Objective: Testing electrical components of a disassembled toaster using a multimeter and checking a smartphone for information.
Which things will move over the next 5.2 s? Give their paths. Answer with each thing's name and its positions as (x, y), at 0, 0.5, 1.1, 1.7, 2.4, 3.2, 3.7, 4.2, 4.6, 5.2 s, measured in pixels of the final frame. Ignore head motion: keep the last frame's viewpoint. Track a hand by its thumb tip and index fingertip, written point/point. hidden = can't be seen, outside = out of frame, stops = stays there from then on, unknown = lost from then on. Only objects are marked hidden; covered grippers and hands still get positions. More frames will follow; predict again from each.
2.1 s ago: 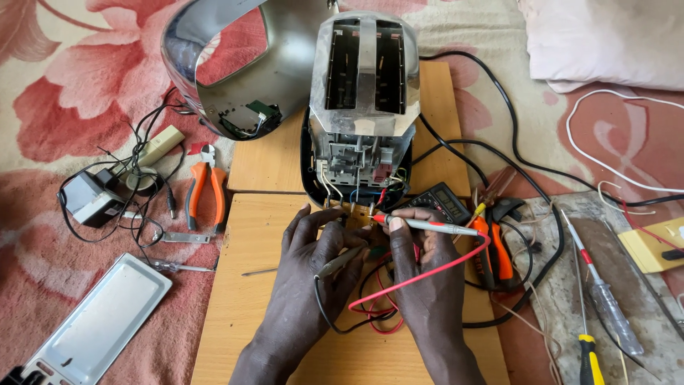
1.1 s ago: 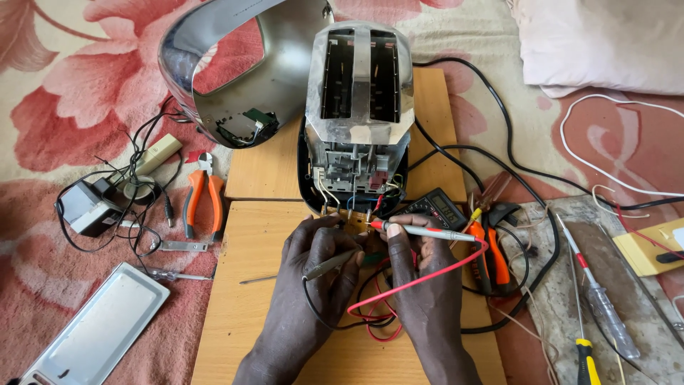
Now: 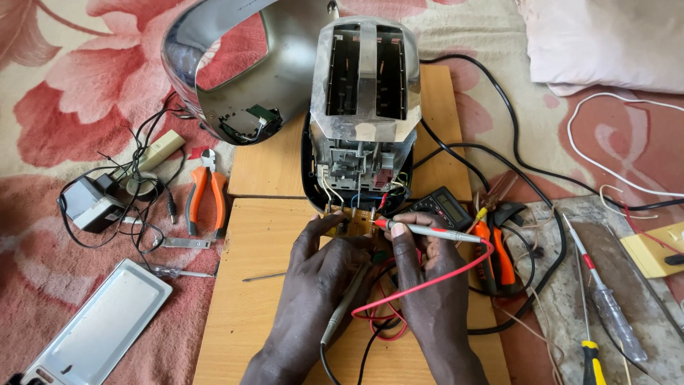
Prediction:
multimeter probe with black lead: (345, 303) (351, 301) (352, 301) (357, 305) (356, 303) (357, 302) (357, 302) (357, 302) (356, 307) (331, 319)
left hand: (368, 267)/(367, 253) (375, 266)/(369, 256) (375, 265)/(368, 255) (369, 267)/(370, 258) (374, 264)/(371, 261) (376, 264)/(372, 259) (377, 264)/(373, 260) (374, 263)/(372, 260) (379, 269)/(374, 259) (346, 264)/(343, 267)

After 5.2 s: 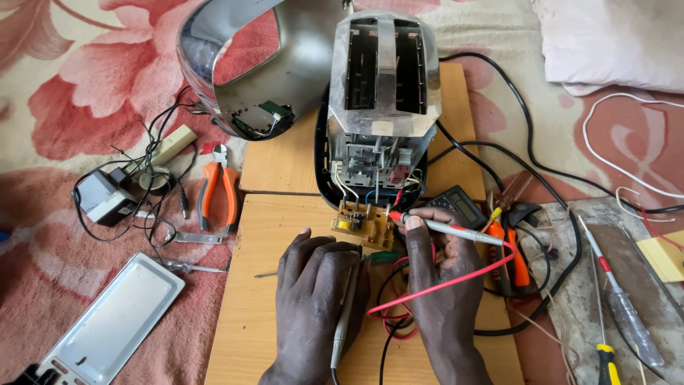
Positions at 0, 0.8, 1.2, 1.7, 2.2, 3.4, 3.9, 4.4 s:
multimeter probe with black lead: (345, 317) (345, 307) (339, 303) (319, 278) (318, 277) (333, 288) (339, 287) (339, 286)
left hand: (361, 261)/(357, 264) (362, 267)/(359, 257) (362, 267)/(357, 259) (361, 257)/(351, 251) (360, 255)/(351, 252) (370, 263)/(363, 256) stops
right hand: (416, 221)/(412, 215) (409, 218)/(404, 214) (410, 221)/(404, 219) stops

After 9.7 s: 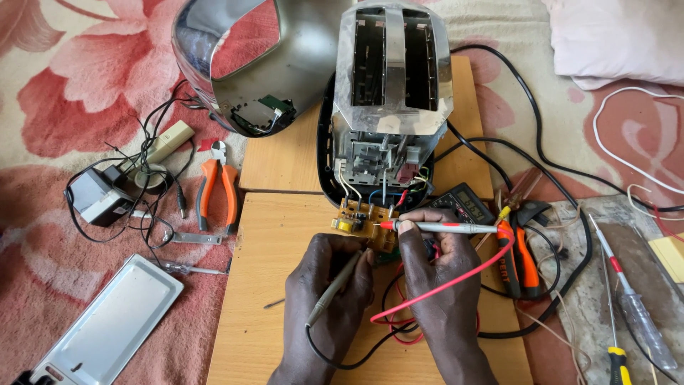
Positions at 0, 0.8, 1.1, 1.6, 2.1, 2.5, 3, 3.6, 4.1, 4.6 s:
multimeter probe with black lead: (335, 288) (335, 288) (338, 293) (341, 290) (337, 292) (335, 289) (325, 282) stops

